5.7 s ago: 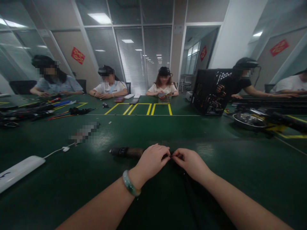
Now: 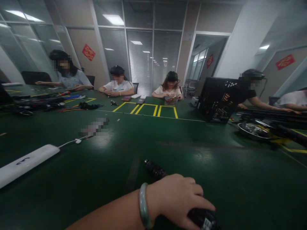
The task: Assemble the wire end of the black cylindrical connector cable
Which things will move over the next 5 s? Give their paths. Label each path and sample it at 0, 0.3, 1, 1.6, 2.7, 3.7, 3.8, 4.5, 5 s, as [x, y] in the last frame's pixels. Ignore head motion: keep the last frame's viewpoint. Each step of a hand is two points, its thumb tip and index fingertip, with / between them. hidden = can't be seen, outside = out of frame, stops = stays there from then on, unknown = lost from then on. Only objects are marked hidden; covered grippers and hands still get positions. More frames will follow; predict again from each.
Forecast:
black cylindrical connector with cable: [175, 190] [176, 191] [158, 164] [152, 154] stops
left hand: outside/[217, 209] outside/[216, 210] [183, 176]/[190, 160] [175, 162]/[179, 151] [180, 162]/[179, 159] [179, 163]/[180, 162] [179, 162]/[179, 162] [180, 163]/[179, 162] [178, 162]/[179, 161]

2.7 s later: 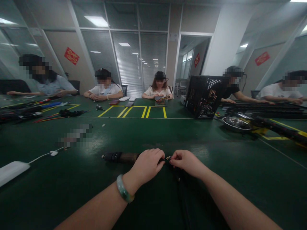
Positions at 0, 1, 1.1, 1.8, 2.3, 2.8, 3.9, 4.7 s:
right hand: [172, 162]/[172, 163] [169, 163]/[167, 164] [169, 163]/[167, 165] [168, 163]/[167, 165] [168, 164]/[168, 168] [167, 160]/[166, 162] stops

